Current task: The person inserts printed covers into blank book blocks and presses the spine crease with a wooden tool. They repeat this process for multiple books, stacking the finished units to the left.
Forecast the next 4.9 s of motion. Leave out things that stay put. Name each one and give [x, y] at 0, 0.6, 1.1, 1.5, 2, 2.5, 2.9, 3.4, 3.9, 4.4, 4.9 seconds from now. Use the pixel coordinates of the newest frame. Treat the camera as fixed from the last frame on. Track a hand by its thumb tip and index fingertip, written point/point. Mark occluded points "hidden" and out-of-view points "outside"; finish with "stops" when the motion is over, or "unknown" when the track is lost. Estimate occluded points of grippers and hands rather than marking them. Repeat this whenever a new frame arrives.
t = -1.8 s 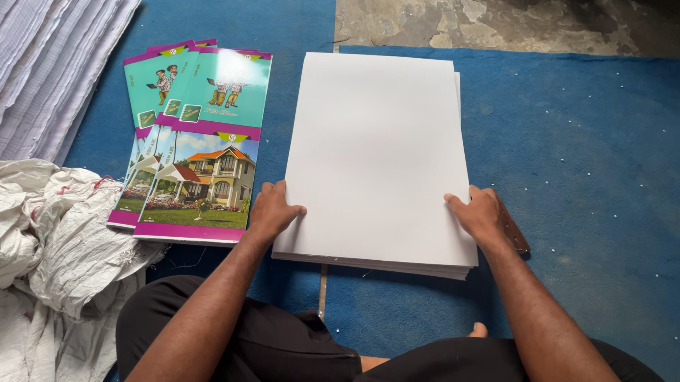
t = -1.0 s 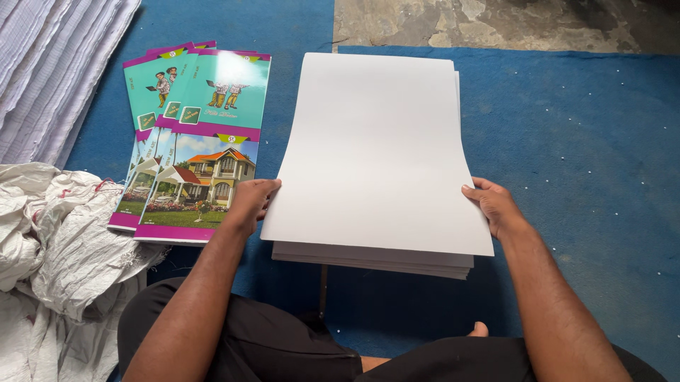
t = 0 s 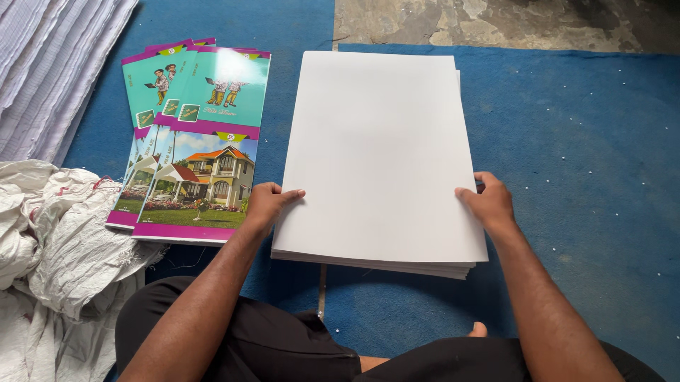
paper booklet with teal and purple cover: [379, 154] [379, 149] [388, 154] [410, 153] [405, 155] [398, 140] [387, 142] stops
left hand: [302, 193]/[288, 199] [284, 176]/[282, 182] [304, 186]/[297, 190] [330, 188]/[322, 192] [340, 186]/[332, 177] [357, 169]/[347, 178] [356, 166]/[353, 171] [347, 165]/[346, 173] [353, 182]/[332, 171] [346, 183]/[332, 172] [332, 180]/[330, 173]
right hand: [458, 192]/[472, 180] [464, 188]/[465, 180] [471, 191]/[485, 169] [499, 156]/[505, 142] [445, 152]/[467, 135] [384, 181]/[391, 151] [364, 188]/[364, 162] [377, 156]/[397, 122] [377, 165]/[398, 130] [378, 160]/[396, 130] [381, 165]/[396, 133]

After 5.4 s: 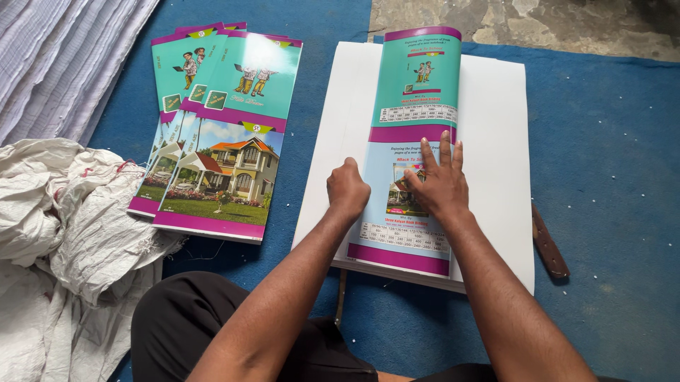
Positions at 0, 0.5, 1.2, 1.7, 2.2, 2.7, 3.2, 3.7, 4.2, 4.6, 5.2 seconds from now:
brown wooden creasing tool: [547, 243] [547, 243] [547, 243] [547, 243] [547, 243] [551, 234] [561, 188] [470, 193] [460, 159] [455, 132] [451, 79]
left hand: [356, 181]/[356, 173] [379, 189]/[377, 181] [385, 208]/[386, 169] [382, 209]/[391, 178] [392, 211]/[389, 177] [392, 212]/[389, 178] [391, 212]/[389, 177] [391, 214]/[389, 177] [392, 215]/[391, 172] [393, 212]/[391, 171] [392, 208]/[391, 169]
right hand: [406, 173]/[425, 141] [404, 174]/[423, 143] [402, 174]/[419, 146] [412, 184]/[426, 158] [515, 212]/[520, 191] [527, 242]/[538, 237] [529, 203]/[535, 191] [457, 209]/[447, 184] [457, 181]/[451, 157] [456, 154]/[455, 131] [452, 115]/[459, 95]

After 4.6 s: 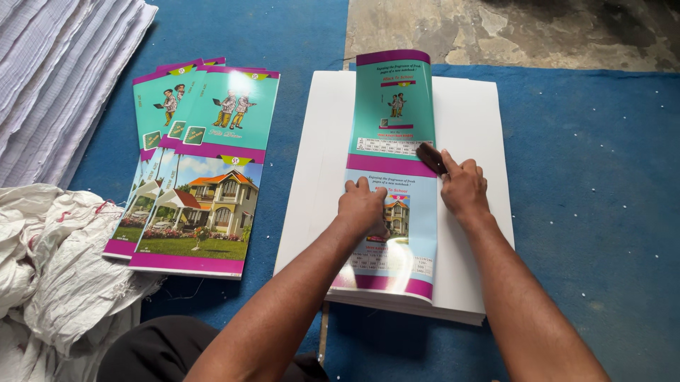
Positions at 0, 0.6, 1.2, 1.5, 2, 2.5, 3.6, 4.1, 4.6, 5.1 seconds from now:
brown wooden creasing tool: [438, 167] [436, 119] [437, 85] [435, 86] [428, 114] [432, 152] [434, 266] [443, 291] [516, 241] [560, 257]
left hand: [384, 239]/[381, 196] [383, 235]/[380, 194] [380, 231]/[377, 192] [379, 232]/[376, 192] [377, 235]/[373, 195] [378, 234]/[376, 195] [385, 231]/[381, 191] [387, 232]/[382, 188] [383, 228]/[378, 191] [406, 246]/[412, 215]
right hand: [445, 175]/[443, 152] [440, 135]/[445, 115] [439, 103]/[447, 83] [437, 103]/[444, 82] [430, 129]/[433, 110] [433, 164]/[432, 141] [442, 265]/[420, 252] [451, 281]/[432, 275] [506, 243]/[505, 228] [549, 246]/[565, 251]

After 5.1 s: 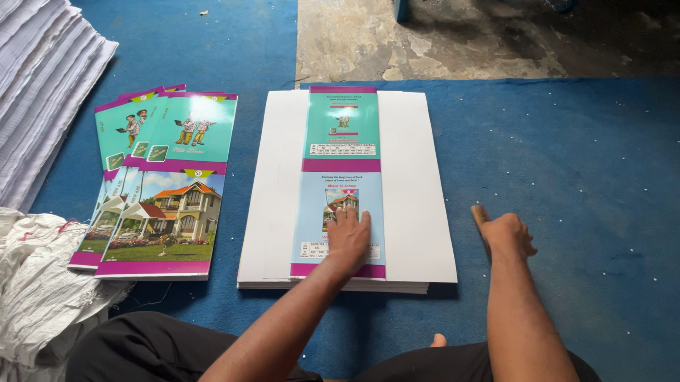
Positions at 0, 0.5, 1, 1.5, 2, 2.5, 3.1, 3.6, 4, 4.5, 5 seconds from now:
paper booklet with teal and purple cover: [341, 175] [338, 175] [309, 176] [282, 165] [221, 151] [183, 169] [171, 181] [167, 177] stops
paper booklet with teal and purple cover: [347, 181] [348, 184] [353, 185] [358, 187] [356, 185] [358, 184] [358, 183] [357, 181] [353, 181] [379, 185] [369, 185]
left hand: [362, 238]/[365, 210] [379, 243]/[358, 209] [342, 237]/[322, 214] [295, 211]/[291, 212] [191, 176]/[196, 173] [131, 202]/[140, 185] [110, 238]/[115, 218] [152, 212]/[150, 205] [255, 207]/[261, 217] [290, 231]/[286, 212] [305, 234]/[294, 213]
right hand: [484, 226]/[499, 230] [434, 227]/[444, 229] [435, 227]/[446, 228] [436, 228]/[446, 228] [435, 228]/[447, 231] [438, 228]/[445, 233] [441, 226]/[446, 226] [440, 221]/[440, 220] [437, 223]/[440, 217] [461, 205]/[463, 202] [421, 185]/[437, 175]

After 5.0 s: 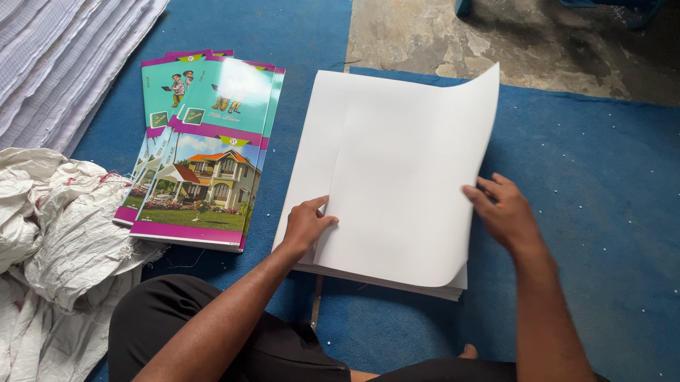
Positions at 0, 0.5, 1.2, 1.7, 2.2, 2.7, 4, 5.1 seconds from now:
paper booklet with teal and purple cover: [404, 180] [409, 178] [382, 156] [380, 155] [381, 160] [383, 163] [379, 168] [377, 162]
left hand: [335, 221]/[325, 199] [338, 221]/[338, 200] [352, 194]/[349, 199] [348, 191]/[345, 197] [341, 198]/[320, 179] [329, 192]/[327, 185] [369, 224]/[376, 182] [372, 236]/[371, 186]
right hand: [466, 187]/[481, 179] [405, 196]/[418, 172] [357, 218]/[362, 190] [377, 184]/[402, 152] [372, 190]/[398, 159] [370, 192]/[396, 160] [381, 188]/[390, 162] [406, 193]/[413, 182]

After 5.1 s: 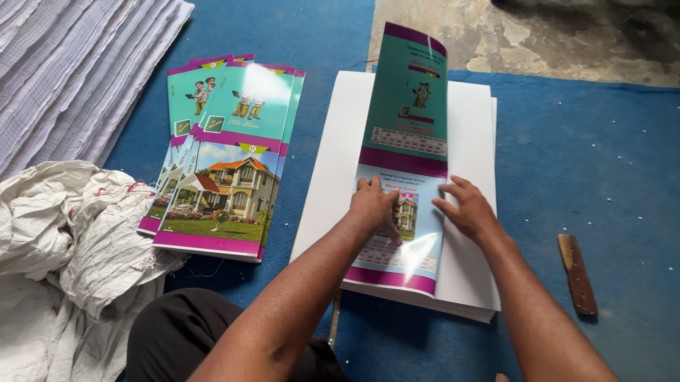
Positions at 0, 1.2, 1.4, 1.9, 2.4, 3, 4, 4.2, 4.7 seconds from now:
brown wooden creasing tool: [577, 275] [564, 265] [549, 243] [458, 210] [444, 212] [445, 184] [446, 130] [449, 119] [450, 101]
right hand: [433, 202]/[441, 189] [553, 262]/[572, 267] [539, 247]/[548, 244] [463, 218]/[455, 196] [449, 223]/[438, 199] [454, 195]/[447, 172] [451, 146]/[453, 126] [452, 136]/[458, 117] [453, 119]/[461, 100]

